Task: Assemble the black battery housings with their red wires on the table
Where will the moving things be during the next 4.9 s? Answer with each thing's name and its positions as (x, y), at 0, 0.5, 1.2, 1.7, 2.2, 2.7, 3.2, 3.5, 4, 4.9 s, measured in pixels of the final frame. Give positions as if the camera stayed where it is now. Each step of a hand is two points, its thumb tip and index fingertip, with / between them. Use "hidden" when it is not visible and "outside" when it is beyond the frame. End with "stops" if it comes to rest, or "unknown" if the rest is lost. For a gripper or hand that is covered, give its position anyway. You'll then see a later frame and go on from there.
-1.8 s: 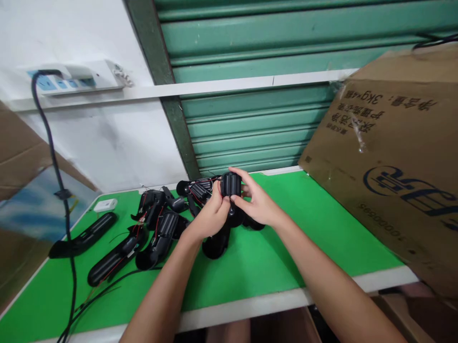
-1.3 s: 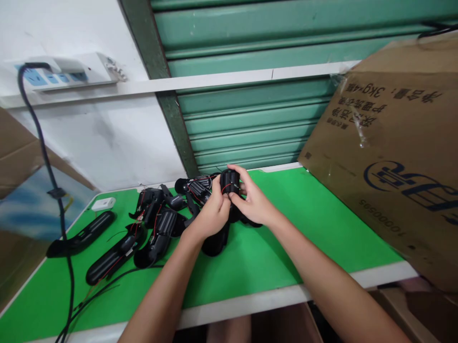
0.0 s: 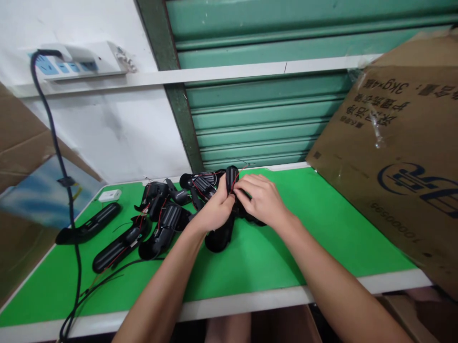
black battery housing with red wire: (232, 186) (239, 185) (239, 186) (240, 187) (286, 191) (300, 194) stops
black battery housing with red wire: (256, 212) (256, 212) (256, 212) (256, 212) (256, 212) (238, 201) (245, 191) (248, 172) (223, 179) (238, 219)
left hand: (237, 193)/(238, 170) (234, 188)/(237, 177) (238, 193)/(239, 180) (244, 189)/(241, 175) (237, 188)/(242, 186) (226, 181)/(230, 178) (221, 179)/(227, 180) (212, 171)/(222, 180) (230, 172)/(227, 171) (246, 201)/(251, 200)
right hand: (236, 189)/(234, 193) (239, 191)/(236, 158) (238, 193)/(234, 164) (242, 182)/(237, 160) (283, 185)/(278, 174) (244, 225)/(241, 195) (256, 204)/(252, 180) (256, 188)/(254, 164) (244, 183)/(246, 157) (246, 181)/(242, 169)

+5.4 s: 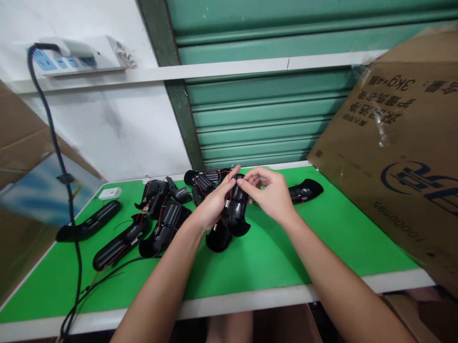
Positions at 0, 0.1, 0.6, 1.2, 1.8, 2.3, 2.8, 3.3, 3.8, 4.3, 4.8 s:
black battery housing with red wire: (237, 205) (235, 203) (224, 194) (225, 195) (223, 197) (222, 195) (221, 195) (240, 192) (246, 187) stops
left hand: (236, 177)/(240, 166) (233, 177)/(236, 164) (224, 178)/(225, 163) (225, 178)/(230, 162) (225, 180)/(232, 166) (225, 180)/(232, 166) (226, 179)/(230, 163) (232, 176)/(237, 162) (242, 189)/(237, 163) (242, 189)/(238, 166) (241, 191)/(239, 167)
right hand: (235, 181)/(243, 182) (238, 181)/(240, 182) (236, 189)/(231, 190) (236, 192)/(234, 174) (237, 192)/(236, 183) (236, 192)/(235, 185) (237, 194)/(233, 196) (241, 187)/(240, 161) (244, 182)/(244, 162) (242, 191)/(240, 163) (239, 192)/(241, 166)

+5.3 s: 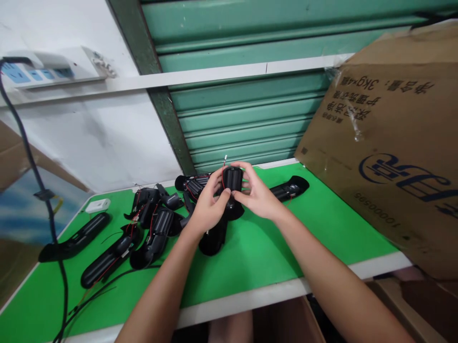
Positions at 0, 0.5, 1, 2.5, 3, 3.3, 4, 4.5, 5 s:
black battery housing with red wire: (233, 188) (236, 185) (275, 175) (282, 176) stops
black battery housing with red wire: hidden hidden (223, 192) (233, 183) (235, 178) (223, 214) (231, 217) (226, 207) (219, 194)
left hand: (230, 189)/(228, 169) (233, 185)/(225, 166) (220, 184)/(225, 182) (214, 189)/(219, 186) (195, 168)/(209, 173) (234, 197)/(242, 197) (241, 204)/(244, 203) (230, 189)/(239, 184) unknown
right hand: (231, 193)/(230, 167) (238, 185)/(237, 161) (276, 171)/(287, 156) (239, 183)/(244, 184) (246, 173)/(246, 169) (234, 201)/(228, 189) (235, 181)/(233, 170) (231, 183)/(233, 183) (227, 191)/(221, 194)

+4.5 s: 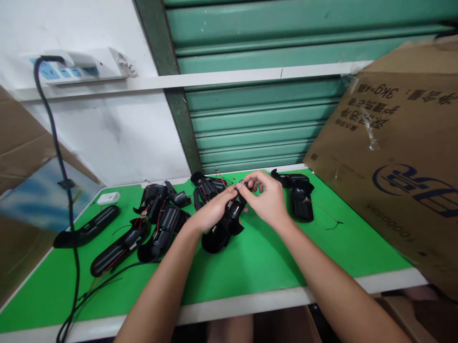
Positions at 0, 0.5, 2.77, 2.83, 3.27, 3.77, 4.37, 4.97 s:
black battery housing with red wire: (235, 207) (230, 193) (234, 195) (234, 194) (234, 192) (236, 193) (235, 195) (237, 190)
right hand: (240, 184)/(242, 185) (236, 192)/(230, 194) (241, 199)/(237, 205) (240, 198)/(236, 201) (239, 195)/(239, 189) (239, 194)/(241, 186) (242, 197)/(237, 197) (245, 190)/(245, 178)

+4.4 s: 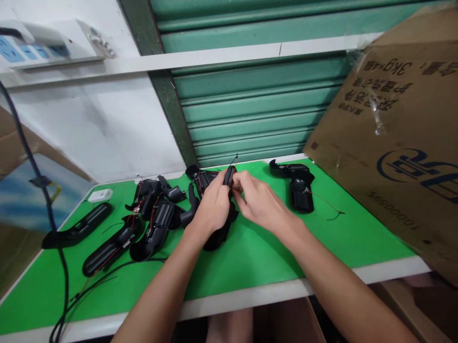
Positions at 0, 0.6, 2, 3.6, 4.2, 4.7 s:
black battery housing with red wire: (230, 188) (232, 182) (236, 182) (273, 186) stops
black battery housing with red wire: (218, 235) (218, 235) (218, 235) (218, 235) (218, 235) (225, 226)
left hand: (226, 185)/(237, 171) (230, 186)/(231, 165) (234, 189)/(232, 161) (133, 200)/(185, 224) unknown
right hand: (238, 190)/(233, 190) (241, 183)/(240, 169) (234, 188)/(234, 155) (217, 213)/(219, 197) (218, 239)/(222, 204) (224, 232)/(220, 204)

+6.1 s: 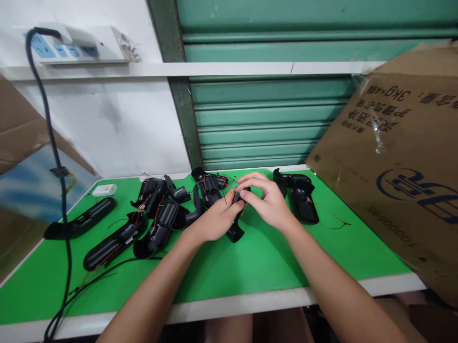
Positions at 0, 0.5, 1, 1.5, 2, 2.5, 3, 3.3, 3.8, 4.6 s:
black battery housing with red wire: (235, 217) (229, 214) (211, 200) (210, 208) (213, 211) (211, 212) (219, 207) (243, 200) (266, 198) (261, 199)
left hand: (246, 198)/(252, 194) (238, 197)/(239, 179) (221, 187)/(230, 182) (227, 191)/(234, 181) (226, 192)/(235, 184) (225, 190)/(230, 179) (233, 199)/(236, 175) (234, 197)/(233, 172) (238, 196)/(237, 175) (239, 199)/(238, 176)
right hand: (240, 190)/(236, 193) (236, 190)/(231, 189) (236, 197)/(228, 201) (236, 197)/(236, 181) (238, 198)/(238, 190) (237, 200)/(234, 203) (238, 201)/(236, 193) (243, 194)/(240, 166) (240, 198)/(237, 167) (237, 199)/(238, 166)

